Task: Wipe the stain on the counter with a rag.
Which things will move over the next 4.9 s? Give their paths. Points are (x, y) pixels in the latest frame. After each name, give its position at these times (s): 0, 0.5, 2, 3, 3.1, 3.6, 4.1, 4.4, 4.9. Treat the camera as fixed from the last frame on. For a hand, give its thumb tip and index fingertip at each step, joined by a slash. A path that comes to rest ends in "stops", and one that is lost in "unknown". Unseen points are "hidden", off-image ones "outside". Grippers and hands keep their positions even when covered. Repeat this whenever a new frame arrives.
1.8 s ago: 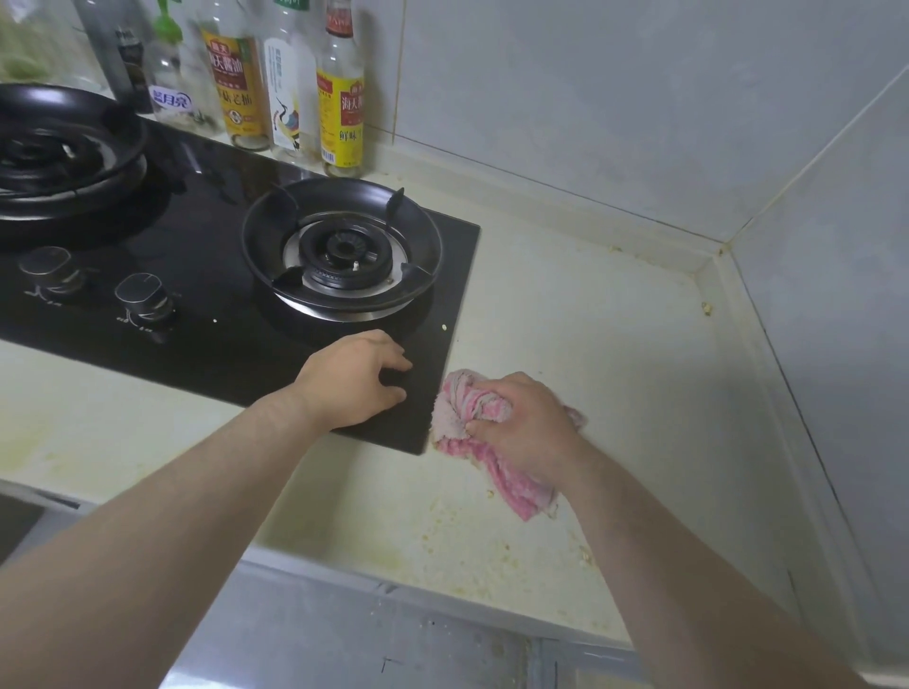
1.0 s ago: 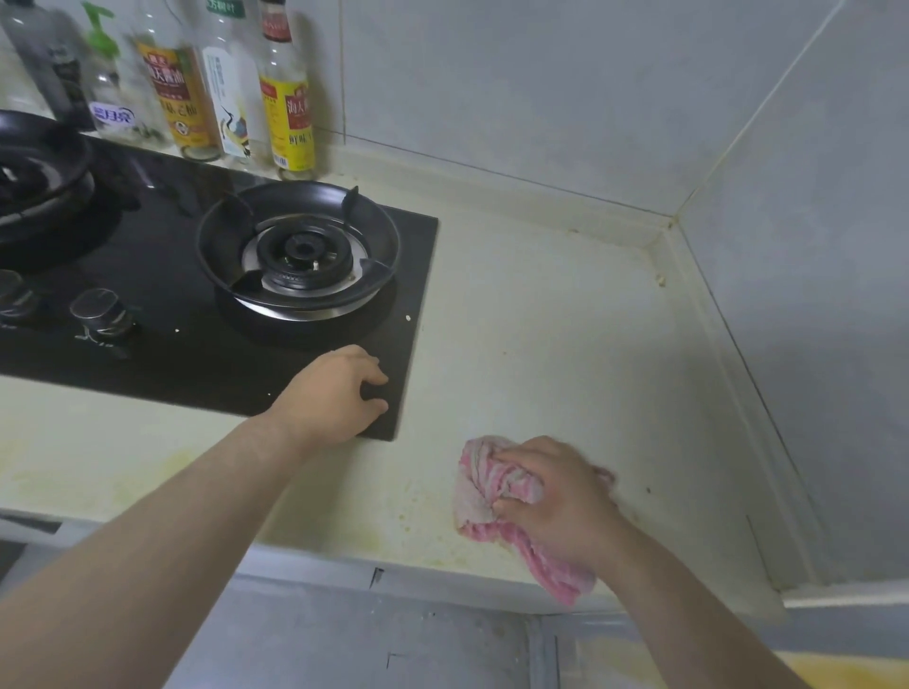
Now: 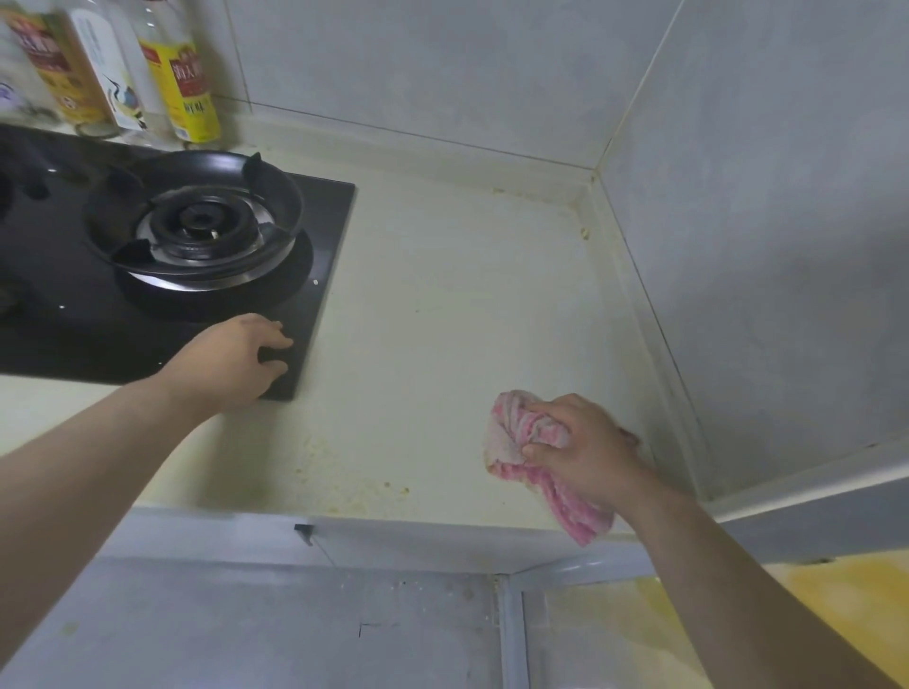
pink and white rag: (540, 455) (528, 515) (592, 487) (397, 481) (387, 466) (361, 422) (335, 485) (341, 462) (323, 461)
left hand: (281, 364)/(287, 337) (280, 363)/(288, 334) (282, 366)/(289, 340) (280, 361)/(287, 337) (281, 360)/(288, 336) (283, 356)/(290, 333) (281, 357)/(289, 333) (277, 356)/(289, 332) (259, 351)/(281, 336)
right hand: (522, 443)/(525, 406) (508, 512)/(501, 464) (578, 478)/(568, 442) (374, 468)/(370, 418) (371, 449)/(365, 400) (341, 407)/(348, 364) (293, 507)/(317, 439) (306, 456)/(316, 402) (281, 468)/(290, 412)

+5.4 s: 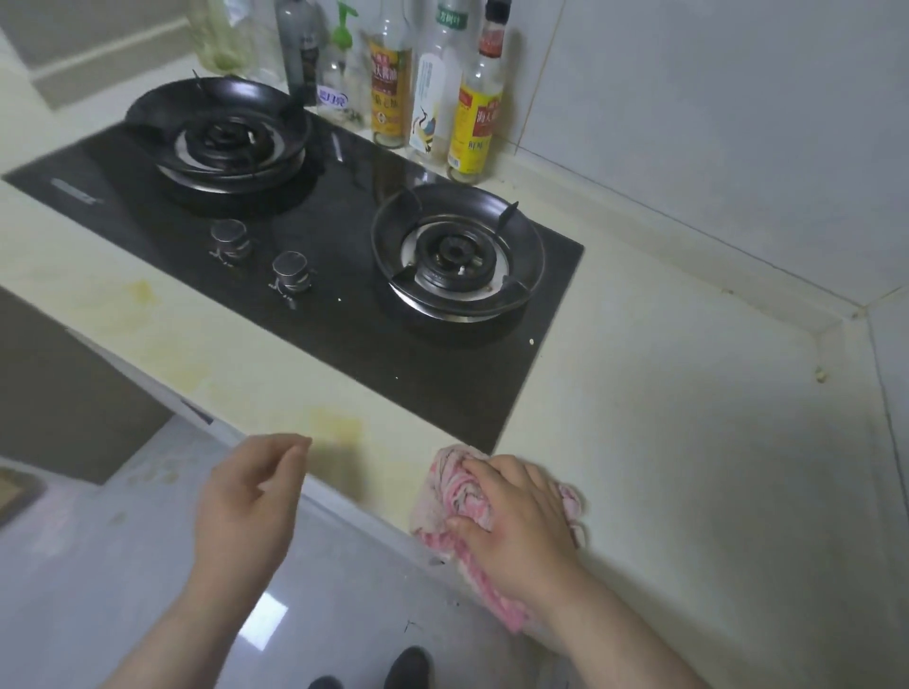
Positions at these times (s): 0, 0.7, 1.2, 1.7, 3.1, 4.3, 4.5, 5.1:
pink and white rag: (476, 519) (394, 460) (377, 467) (386, 484) (293, 424) (205, 353) (161, 331) (170, 349)
left hand: (298, 447)/(315, 443) (368, 511)/(296, 463) (366, 513)/(298, 463) (358, 519)/(290, 466) (262, 475)/(205, 438) (134, 364)/(53, 316) stops
right hand: (449, 510)/(462, 445) (367, 454)/(388, 415) (348, 460)/(370, 402) (391, 495)/(364, 443) (284, 414)/(262, 371) (219, 361)/(185, 318) (169, 331)/(144, 297) (174, 346)/(157, 321)

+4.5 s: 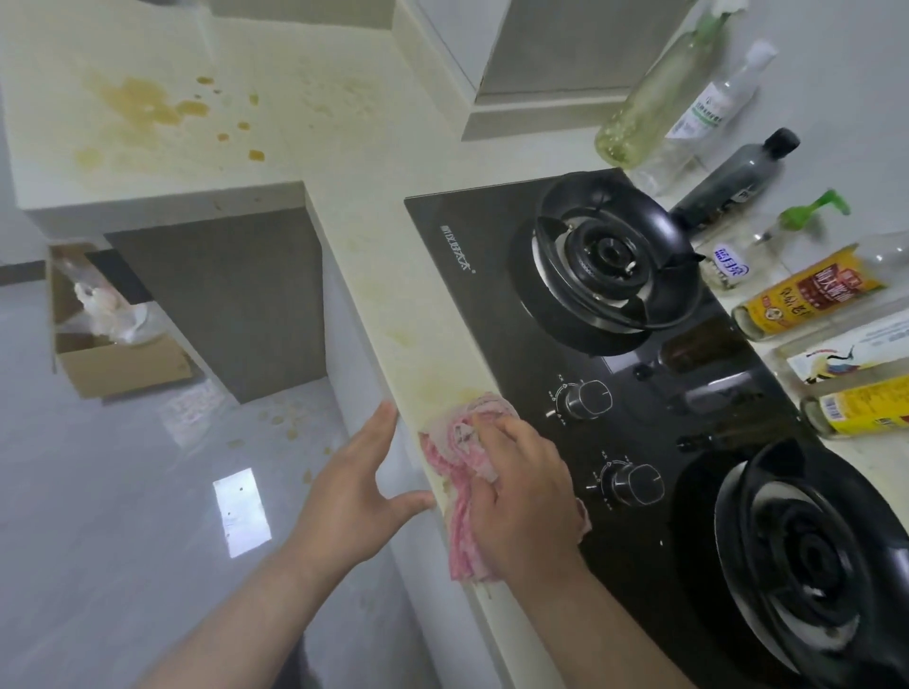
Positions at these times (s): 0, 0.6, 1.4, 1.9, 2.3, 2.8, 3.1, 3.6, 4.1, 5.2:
pink and white rag: (476, 476) (483, 516) (423, 370) (425, 386) (432, 404) (422, 346) (387, 276) (370, 246) (383, 281) (341, 183)
left hand: (437, 495)/(392, 393) (431, 493)/(388, 395) (434, 502)/(389, 400) (424, 471)/(377, 372) (403, 445)/(368, 352) (410, 440)/(373, 352) (390, 424)/(368, 344) (337, 296)/(328, 264) (333, 259)/(327, 211) (313, 238)/(316, 191)
right hand: (484, 483)/(477, 423) (489, 517)/(481, 465) (434, 363)/(422, 328) (420, 379)/(428, 342) (443, 389)/(437, 365) (428, 338)/(425, 311) (387, 272)/(385, 246) (372, 256)/(371, 208) (377, 311)/(378, 247) (337, 185)/(340, 143)

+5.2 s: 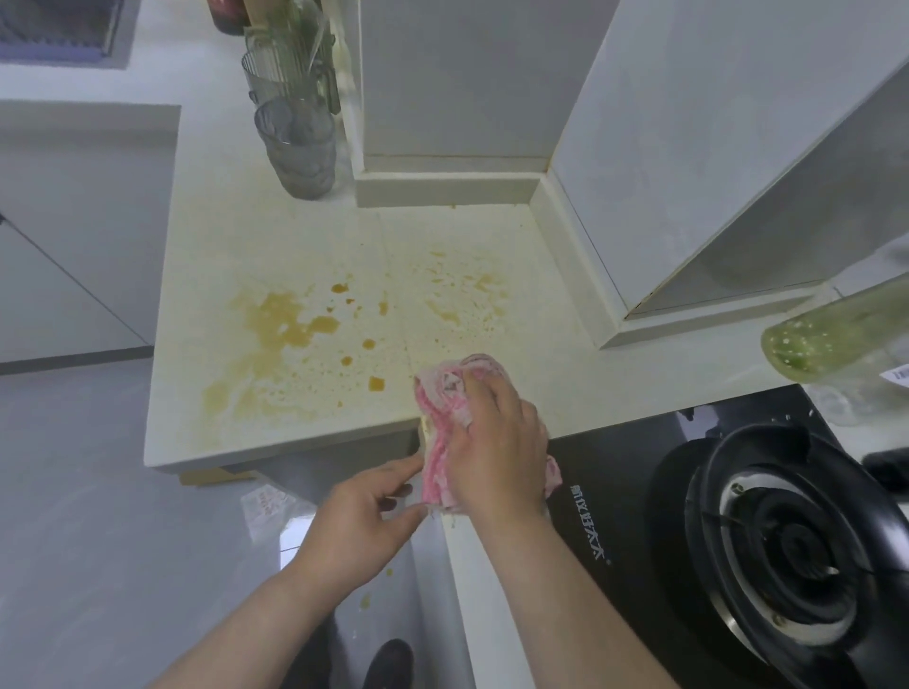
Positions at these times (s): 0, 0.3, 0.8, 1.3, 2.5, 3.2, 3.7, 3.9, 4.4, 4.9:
pink and white rag: (462, 423) (458, 458) (446, 443) (420, 371) (462, 348) (500, 344) (524, 307) (519, 346) (540, 317) (535, 370)
left hand: (424, 506)/(435, 452) (346, 493)/(352, 444) (177, 462)/(137, 378) (186, 457)/(154, 375) (199, 450)/(158, 375) (421, 389)/(368, 285) (423, 385)/(362, 286) stops
right hand: (456, 426)/(466, 376) (464, 458)/(476, 416) (461, 437)/(485, 422) (434, 363)/(457, 353) (478, 362)/(479, 322) (502, 360)/(516, 323) (527, 328)/(536, 291) (524, 371)/(531, 327) (552, 342)/(557, 299) (538, 422)/(557, 367)

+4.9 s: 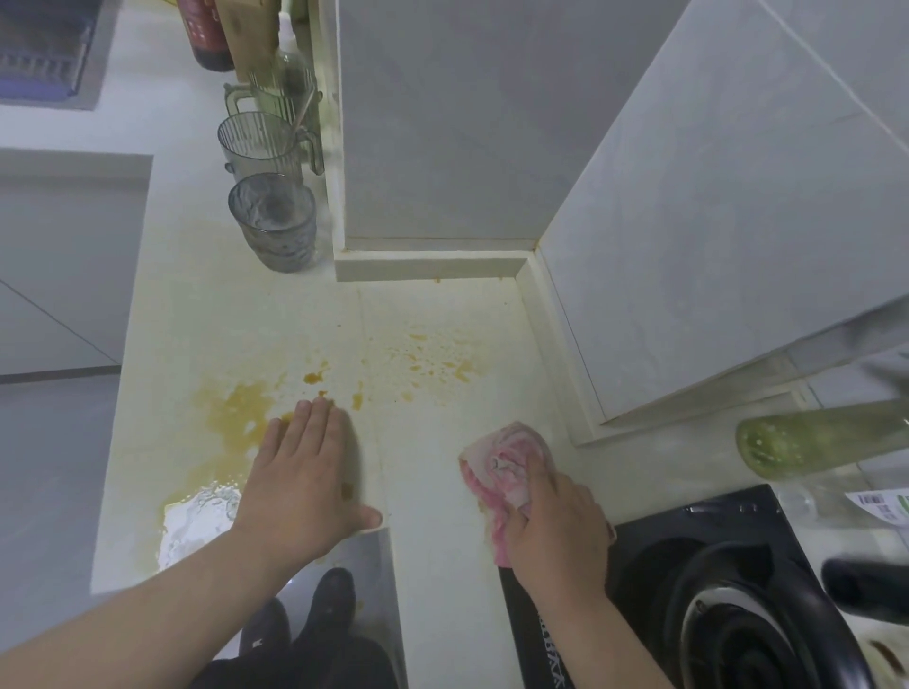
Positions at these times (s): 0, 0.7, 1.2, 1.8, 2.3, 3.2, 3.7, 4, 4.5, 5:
pink and white rag: (508, 483) (500, 422) (475, 342) (457, 336) (482, 306) (431, 320) (443, 335) (433, 390) (418, 325) (381, 362)
left hand: (392, 499)/(332, 390) (393, 495)/(331, 390) (382, 551)/(318, 454) (380, 552)/(322, 458) (383, 549)/(331, 439) (392, 389)/(386, 334) (458, 343)/(456, 303) (444, 409)/(440, 367) (436, 330)/(425, 297) (395, 368)/(382, 342)
right hand: (509, 528)/(531, 469) (512, 436)/(517, 390) (479, 354)/(484, 306) (438, 343)/(442, 304) (492, 302)/(497, 285) (490, 318)/(488, 300) (507, 352)/(501, 324) (508, 349)/(495, 325) (488, 354)/(490, 334) (473, 346)/(472, 328)

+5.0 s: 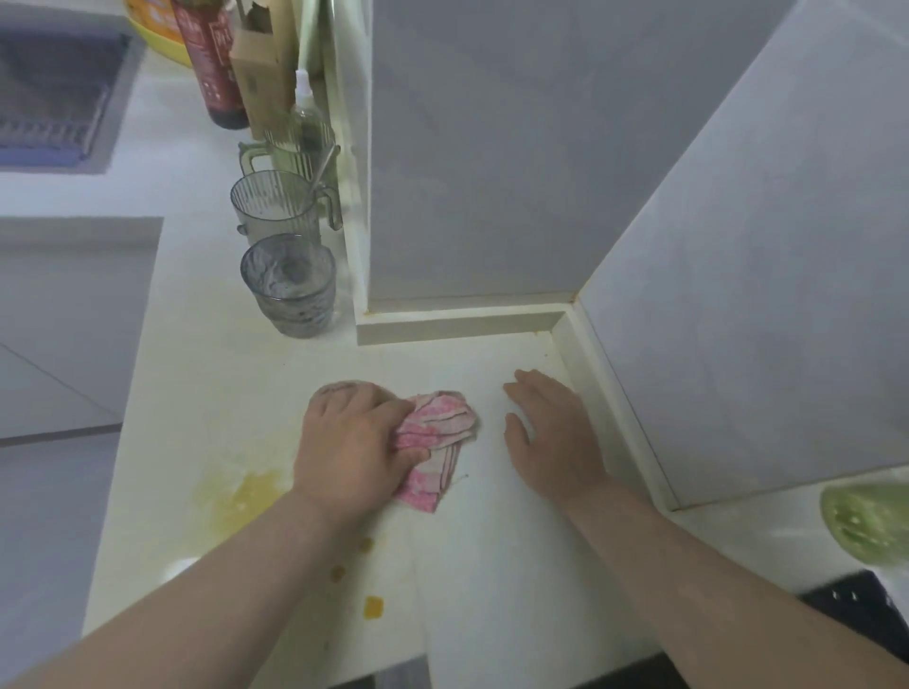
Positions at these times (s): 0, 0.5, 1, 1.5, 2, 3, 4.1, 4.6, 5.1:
pink and white rag: (412, 442) (410, 388) (419, 429) (409, 553) (404, 466) (353, 471) (358, 505) (351, 534) (331, 425)
left hand: (429, 450)/(411, 415) (430, 389)/(412, 360) (441, 441)/(421, 405) (430, 590)/(417, 518) (418, 478)/(406, 425) (371, 465)/(363, 433) (370, 524)/(360, 493) (365, 541)/(357, 506) (347, 417)/(329, 382)
right hand: (515, 417)/(509, 393) (494, 394)/(485, 372) (497, 392)/(485, 371) (474, 402)/(481, 373) (460, 407)/(477, 370) (464, 401)/(476, 371) (465, 399)/(478, 369) (450, 414)/(458, 388) (436, 407)/(427, 390)

